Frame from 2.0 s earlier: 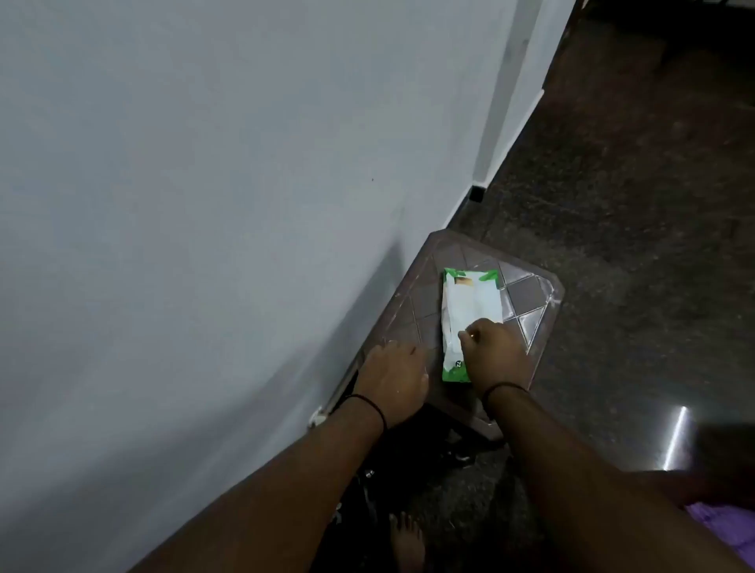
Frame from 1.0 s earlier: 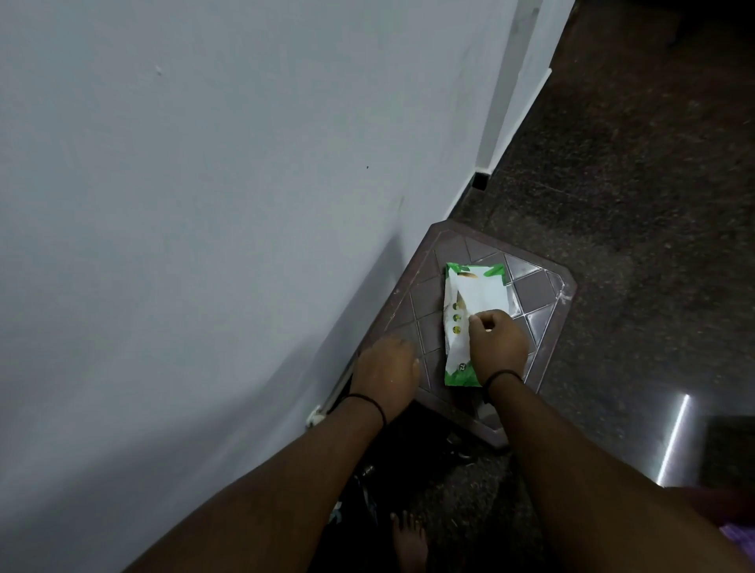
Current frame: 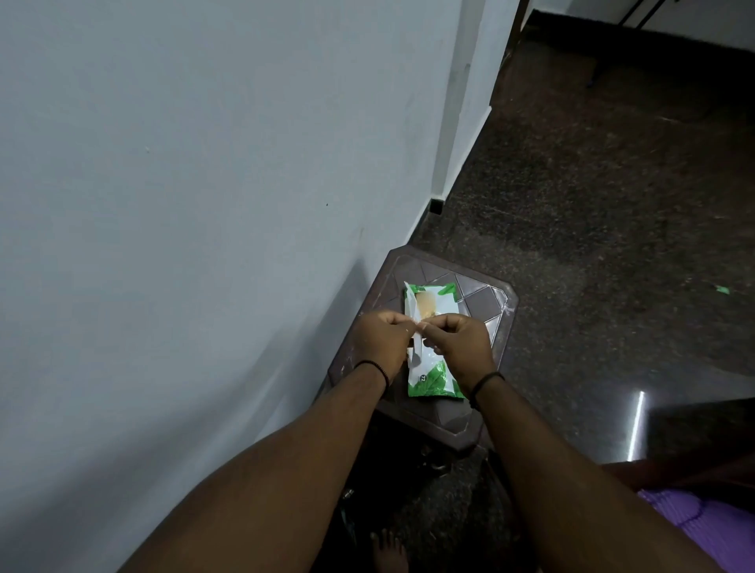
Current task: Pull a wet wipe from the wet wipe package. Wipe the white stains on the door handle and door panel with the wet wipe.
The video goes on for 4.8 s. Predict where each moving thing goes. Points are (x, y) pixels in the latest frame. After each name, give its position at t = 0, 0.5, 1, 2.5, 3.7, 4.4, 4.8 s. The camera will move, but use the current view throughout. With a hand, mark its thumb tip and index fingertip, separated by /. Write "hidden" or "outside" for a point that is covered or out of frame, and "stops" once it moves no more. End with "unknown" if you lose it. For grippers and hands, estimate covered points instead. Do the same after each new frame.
white wet wipe: (418, 324) (425, 309) (462, 315) outside hidden hidden hidden
left hand: (415, 324)/(418, 329) (385, 326)/(393, 330) (395, 327)/(395, 322) outside unknown
right hand: (420, 325)/(420, 331) (468, 317)/(463, 319) (520, 302)/(518, 299) outside unknown

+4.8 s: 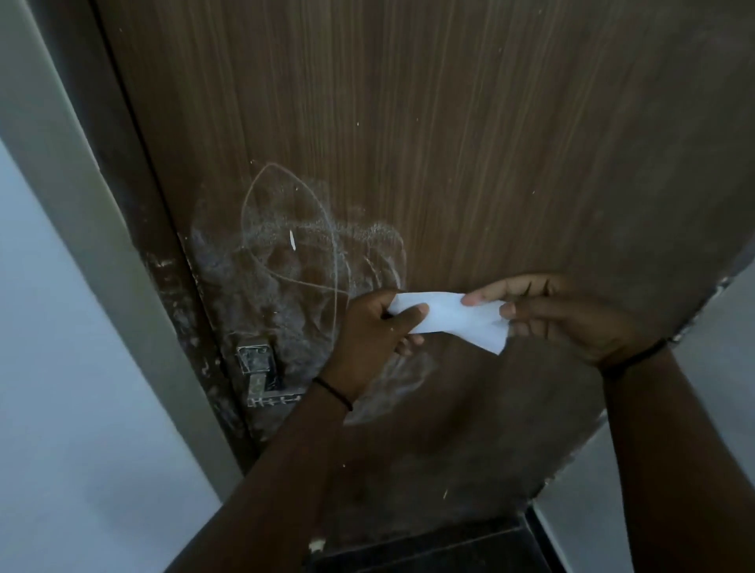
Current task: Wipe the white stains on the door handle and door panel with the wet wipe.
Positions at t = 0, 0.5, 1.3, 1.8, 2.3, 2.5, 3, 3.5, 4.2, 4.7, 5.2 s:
white wet wipe: (451, 317) (379, 335) (300, 477) (308, 527) (295, 493) (283, 476) (275, 374) (236, 347) (251, 347) stops
left hand: (420, 308)/(421, 303) (350, 335)/(350, 329) (286, 474)/(276, 472) (293, 515)/(305, 527) (269, 506)/(282, 497) (274, 486)/(276, 482) (233, 427)/(242, 417) (229, 401)/(242, 403) (229, 399)/(242, 402) (233, 399)/(247, 404) (224, 400)/(239, 395)
right hand: (498, 307)/(470, 303) (403, 324)/(401, 322) (321, 452)/(309, 461) (314, 507)/(309, 495) (313, 486)/(310, 463) (299, 468)/(287, 466) (284, 377)/(278, 360) (251, 349)/(256, 359) (272, 349)/(258, 347) (275, 357)/(267, 359) (277, 356)/(265, 358)

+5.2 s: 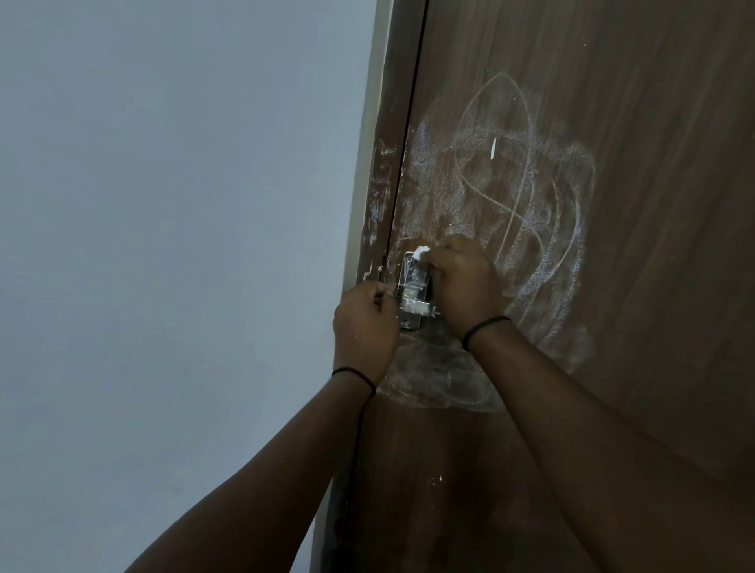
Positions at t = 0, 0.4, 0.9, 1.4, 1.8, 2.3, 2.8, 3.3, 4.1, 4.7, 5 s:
white wet wipe: (421, 253) (431, 273) (433, 266) (431, 262) (429, 250) (426, 248) (419, 257) (417, 266) (400, 282) (405, 270) (406, 253)
left hand: (384, 289)/(396, 292) (381, 279)/(390, 264) (381, 280)/(389, 266) (383, 276)/(391, 267) (383, 281)/(393, 273) (377, 280)/(385, 268) (383, 285)/(390, 270) (384, 282)/(394, 268) (376, 277)/(396, 269) (394, 280)/(397, 263) (411, 271)/(400, 254)
right hand: (439, 267)/(427, 267) (438, 276)/(436, 284) (443, 262)/(438, 269) (439, 264)/(436, 272) (435, 259)/(430, 261) (430, 262)/(427, 262) (430, 266)/(426, 278) (430, 277)/(428, 280) (412, 287)/(407, 288) (415, 272)/(409, 271) (434, 264)/(426, 249)

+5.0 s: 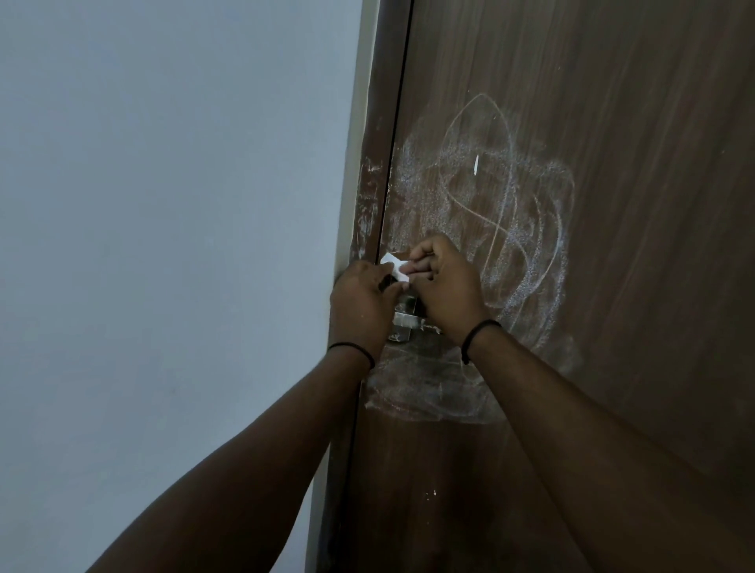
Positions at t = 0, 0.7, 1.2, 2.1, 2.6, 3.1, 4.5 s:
white wet wipe: (395, 267) (398, 277) (395, 286) (386, 317) (391, 348) (401, 343) (401, 346)
left hand: (401, 285)/(390, 268) (393, 273)/(393, 280) (399, 283)/(396, 293) (384, 317)/(392, 326) (388, 345)/(391, 350) (400, 343)/(400, 347) (366, 349)/(371, 333)
right hand: (423, 277)/(414, 263) (427, 274)/(426, 283) (425, 283)/(428, 286) (422, 284)/(425, 286) (455, 287)/(447, 295) (470, 357)/(466, 357) (409, 350)/(407, 353)

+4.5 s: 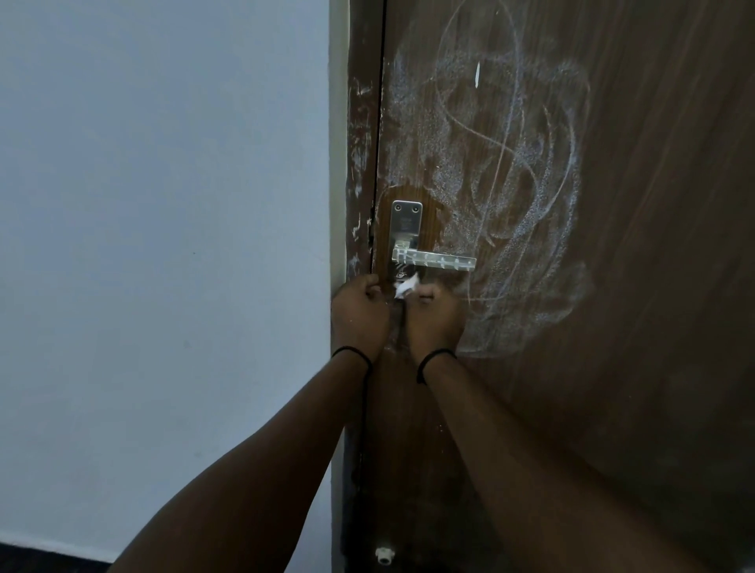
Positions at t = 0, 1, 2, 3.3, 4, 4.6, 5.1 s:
white wet wipe: (406, 286) (388, 273) (398, 299) (394, 239) (392, 253) (405, 253) (402, 253)
left hand: (370, 291)/(374, 275) (363, 292)/(374, 279) (383, 285)/(388, 283) (363, 275)/(376, 260) (357, 260)/(365, 242) (403, 253)/(400, 244) (394, 258)/(394, 254)
right hand: (414, 289)/(412, 292) (390, 273)/(393, 281) (405, 306)/(399, 300) (415, 230)/(400, 234) (404, 247)/(387, 247) (414, 242)/(413, 237) (413, 201)/(430, 216)

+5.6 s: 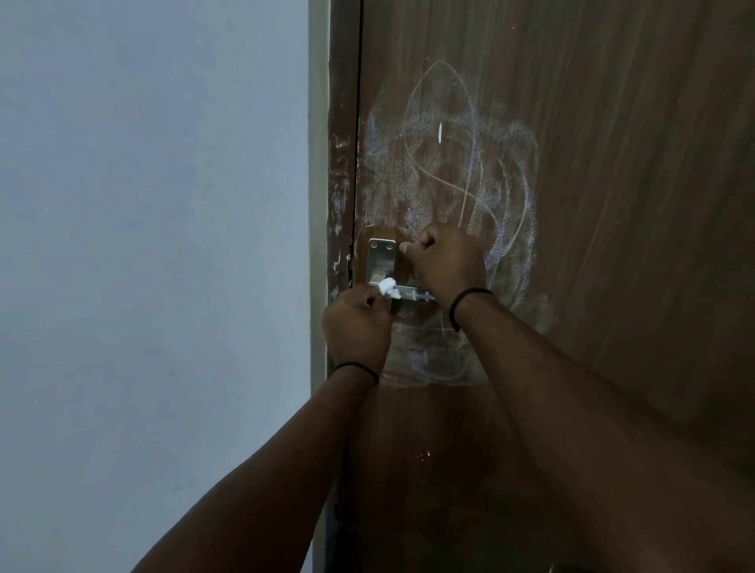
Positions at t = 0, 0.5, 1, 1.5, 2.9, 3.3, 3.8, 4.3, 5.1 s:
white wet wipe: (388, 287) (391, 290) (410, 300) (386, 288) (445, 295) (446, 295) (443, 307) (379, 301) (373, 275)
left hand: (381, 290)/(380, 287) (384, 298)/(390, 300) (350, 291)/(362, 291) (375, 286)/(375, 283) (375, 282)/(371, 278) (373, 284)/(368, 280) (375, 285)/(375, 283) (363, 297)/(376, 314) (368, 277)/(371, 268)
right hand: (405, 243)/(419, 257) (397, 295)/(390, 282) (412, 296)/(412, 300) (390, 285)/(386, 283) (447, 298)/(446, 293) (437, 294)/(442, 300) (447, 305)/(452, 303) (371, 301)/(365, 302) (403, 286)/(388, 286)

